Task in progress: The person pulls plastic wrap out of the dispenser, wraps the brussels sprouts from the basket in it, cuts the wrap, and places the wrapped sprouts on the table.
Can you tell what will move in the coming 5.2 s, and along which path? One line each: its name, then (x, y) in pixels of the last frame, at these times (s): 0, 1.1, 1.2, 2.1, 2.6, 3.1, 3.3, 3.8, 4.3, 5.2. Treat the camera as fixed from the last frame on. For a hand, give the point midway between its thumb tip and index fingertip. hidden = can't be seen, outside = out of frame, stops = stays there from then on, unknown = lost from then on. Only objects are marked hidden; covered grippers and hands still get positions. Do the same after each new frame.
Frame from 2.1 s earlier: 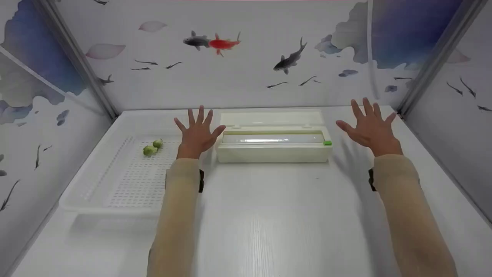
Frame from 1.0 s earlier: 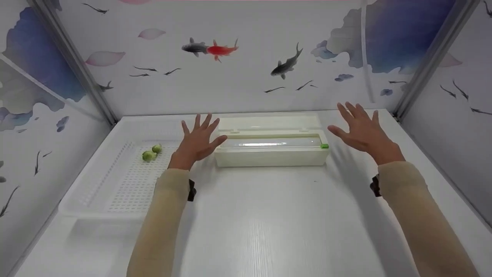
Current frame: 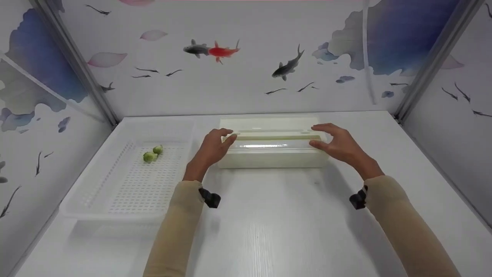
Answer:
left hand: (238, 135) (234, 148) (233, 148) (232, 140) (226, 128) (240, 148) (239, 148) (235, 145) (256, 144) (245, 139)
right hand: (314, 136) (310, 147) (310, 148) (312, 140) (314, 134) (312, 133) (313, 133) (312, 133) (312, 130) (313, 127)

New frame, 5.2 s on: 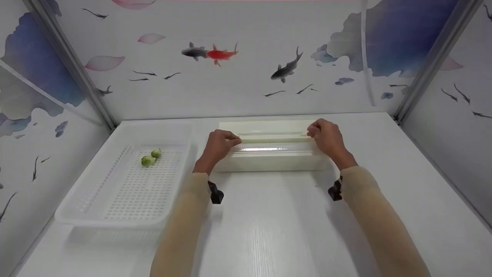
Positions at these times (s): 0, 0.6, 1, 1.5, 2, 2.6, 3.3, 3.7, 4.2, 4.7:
clear plastic wrap: (272, 143) (273, 140) (273, 136) (274, 132) (275, 125) (276, 117) (276, 110) (277, 119) (278, 134) (279, 158)
left hand: (245, 142) (242, 132) (242, 124) (242, 114) (242, 103) (240, 84) (237, 72) (235, 88) (234, 121) (238, 165)
right hand: (312, 130) (315, 124) (316, 120) (320, 111) (323, 99) (327, 80) (334, 65) (340, 79) (348, 116) (348, 165)

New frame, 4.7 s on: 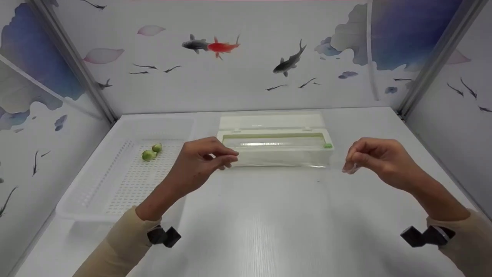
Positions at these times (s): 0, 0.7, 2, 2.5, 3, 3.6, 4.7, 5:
clear plastic wrap: (282, 153) (280, 182) (277, 192) stops
left hand: (241, 160) (243, 212) (243, 223) (230, 210) (231, 215) (229, 216) (201, 141) (183, 125)
right hand: (352, 161) (339, 202) (328, 210) (331, 213) (329, 217) (330, 221) stops

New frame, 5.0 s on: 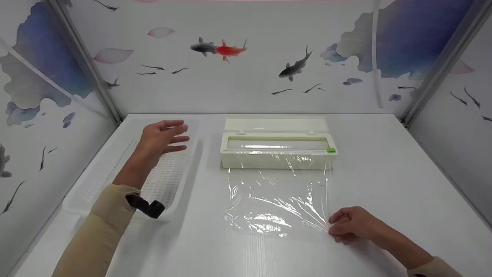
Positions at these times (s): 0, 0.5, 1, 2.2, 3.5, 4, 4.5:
brussels sprout: (153, 154) (153, 154) (153, 154) (154, 154) (153, 146) (151, 128) (160, 122)
left hand: (190, 125) (167, 111) (147, 122) (153, 148) (156, 143) (156, 128) (162, 120)

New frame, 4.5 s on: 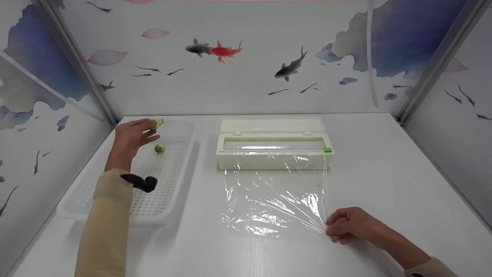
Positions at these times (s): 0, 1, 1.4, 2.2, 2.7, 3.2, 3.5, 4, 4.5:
brussels sprout: (155, 124) (196, 130) (232, 143) (271, 178) (279, 200) (280, 216) (280, 217) (279, 221) (280, 221)
left hand: (158, 123) (197, 128) (233, 142) (274, 177) (282, 200) (282, 216) (283, 217) (276, 215) (241, 224)

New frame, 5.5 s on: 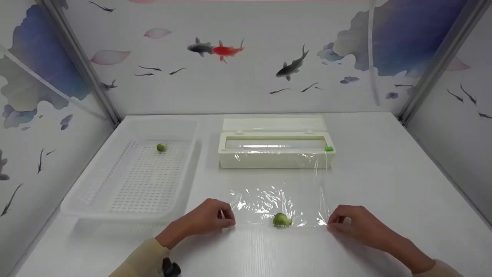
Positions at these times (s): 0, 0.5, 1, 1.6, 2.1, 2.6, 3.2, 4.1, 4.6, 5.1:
clear plastic wrap: (278, 191) (279, 189) (279, 189) (279, 190) (279, 190) (278, 189) (278, 187) (279, 183) stops
brussels sprout: (281, 220) (281, 220) (281, 220) (281, 220) (281, 220) (282, 218) (282, 214) (282, 207) (281, 204) (279, 200)
left hand: (237, 224) (238, 219) (238, 217) (256, 210) (280, 217) (284, 217) (283, 213) (283, 206) (281, 204) (282, 201)
right hand: (332, 226) (330, 223) (330, 221) (317, 216) (297, 218) (291, 220) (289, 214) (289, 210) (287, 206) (286, 203)

